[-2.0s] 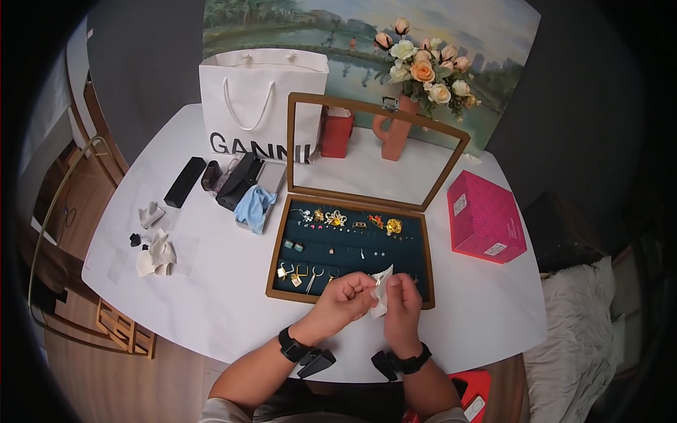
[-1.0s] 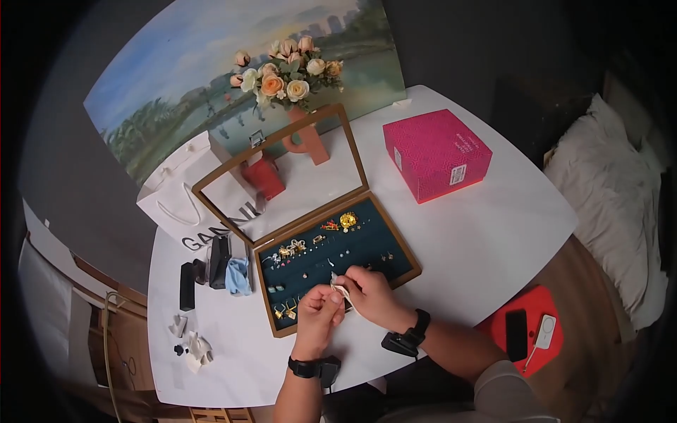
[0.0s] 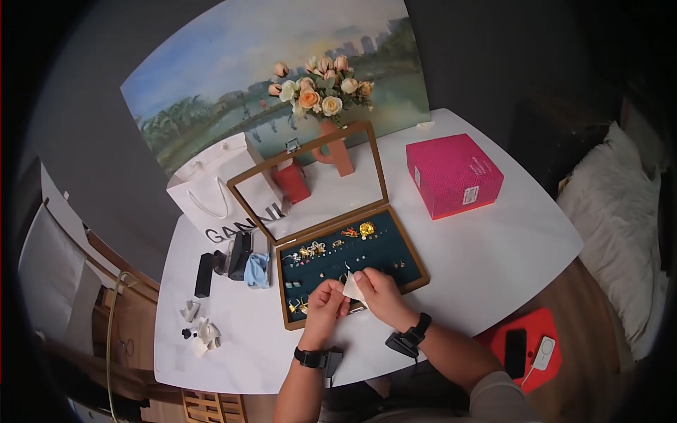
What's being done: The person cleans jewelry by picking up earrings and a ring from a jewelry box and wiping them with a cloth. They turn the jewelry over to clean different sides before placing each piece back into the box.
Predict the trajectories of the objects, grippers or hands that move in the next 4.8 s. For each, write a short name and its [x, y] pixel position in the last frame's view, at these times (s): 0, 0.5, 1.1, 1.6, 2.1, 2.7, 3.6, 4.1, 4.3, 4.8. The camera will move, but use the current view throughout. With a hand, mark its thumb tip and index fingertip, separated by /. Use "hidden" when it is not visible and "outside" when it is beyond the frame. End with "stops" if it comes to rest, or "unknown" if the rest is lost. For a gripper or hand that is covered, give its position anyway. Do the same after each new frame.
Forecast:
white polishing cloth: [353, 289] [351, 291] [349, 284] [344, 283] [360, 286] [356, 282] [340, 287] [342, 275] [347, 273] [347, 271]
left hand: [341, 287]/[345, 292] [342, 286]/[346, 292] [343, 288]/[349, 294] [341, 276]/[348, 278] [353, 278]/[356, 284] [345, 278]/[345, 276] [333, 283]/[333, 280] [341, 285]/[342, 286] [343, 286]/[344, 287] [347, 290]/[347, 292]
right hand: [357, 274]/[364, 285] [355, 277]/[361, 287] [356, 276]/[358, 280] [349, 283]/[353, 279] [364, 270]/[364, 278] [355, 262]/[352, 273] [340, 275]/[340, 284] [346, 269]/[348, 280] [350, 265]/[352, 277] [349, 266]/[353, 278]

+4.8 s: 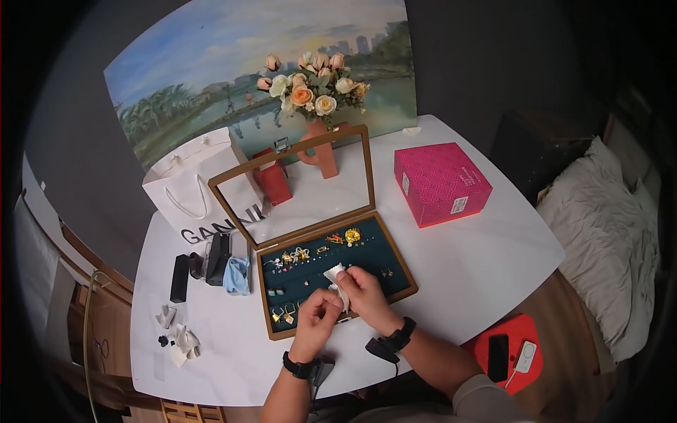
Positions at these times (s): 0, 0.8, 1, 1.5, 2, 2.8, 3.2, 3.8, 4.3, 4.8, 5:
white polishing cloth: [336, 280] [329, 289] [329, 289] [325, 291] [328, 288] [327, 285] [326, 291] [319, 301] stops
left hand: [338, 301]/[338, 303] [327, 294]/[326, 294] [326, 293]/[326, 291] [320, 292]/[320, 290] [323, 291]/[322, 287] [321, 290]/[323, 285] [322, 293]/[325, 287] [314, 290]/[317, 285] [318, 292]/[320, 291] [317, 294]/[322, 284] [318, 295]/[323, 284]
right hand: [339, 275]/[343, 288] [332, 283]/[339, 295] [331, 283]/[336, 294] [327, 287]/[332, 296] [331, 284]/[331, 291] [329, 286]/[329, 296] [329, 289]/[331, 298] [322, 298]/[322, 303] stops

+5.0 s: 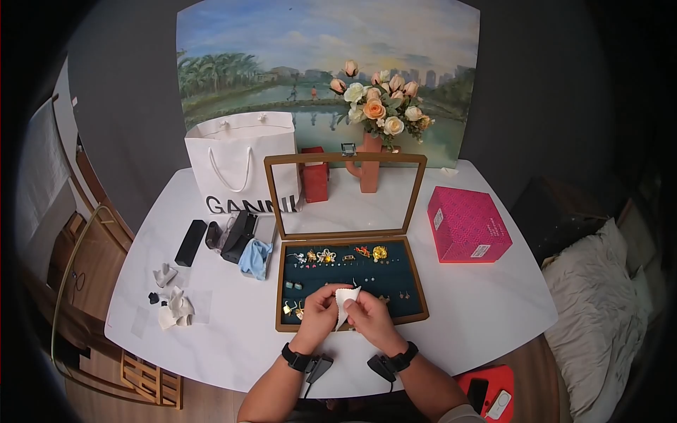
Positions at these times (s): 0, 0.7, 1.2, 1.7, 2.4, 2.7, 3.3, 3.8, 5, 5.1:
white polishing cloth: [344, 304] [343, 303] [343, 303] [343, 303] [343, 304] [343, 303] [345, 301] [345, 301] [357, 293] [357, 293]
right hand: [346, 303]/[342, 302] [346, 302]/[340, 300] [345, 302]/[340, 300] [345, 302]/[341, 303] [345, 303]/[342, 305] [345, 301]/[342, 304] [347, 301]/[343, 300] [348, 300]/[343, 298] [358, 291]/[352, 297] [358, 291]/[352, 298]

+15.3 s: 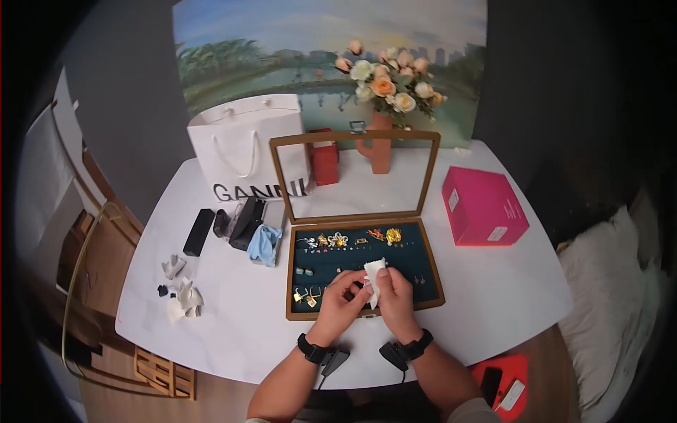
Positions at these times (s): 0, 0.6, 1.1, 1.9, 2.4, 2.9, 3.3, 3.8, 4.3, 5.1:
white polishing cloth: [374, 278] [359, 287] [363, 283] [362, 284] [355, 287] [361, 282] [362, 284] [363, 288] [363, 290] [366, 286]
left hand: [369, 291]/[368, 275] [353, 280]/[359, 280] [349, 276]/[356, 283] [351, 276]/[355, 288] [355, 280]/[362, 282] [359, 280]/[367, 284] [356, 280]/[365, 283] [358, 289]/[363, 269] [359, 287]/[364, 276] [365, 297]/[366, 285]
right hand: [382, 270]/[374, 282] [363, 284]/[361, 293] [366, 285]/[364, 284] [360, 288]/[356, 285] [355, 291]/[363, 296] [364, 285]/[370, 291] [362, 286]/[368, 293] [362, 285]/[360, 289] [365, 280]/[366, 292] [370, 276]/[368, 288]

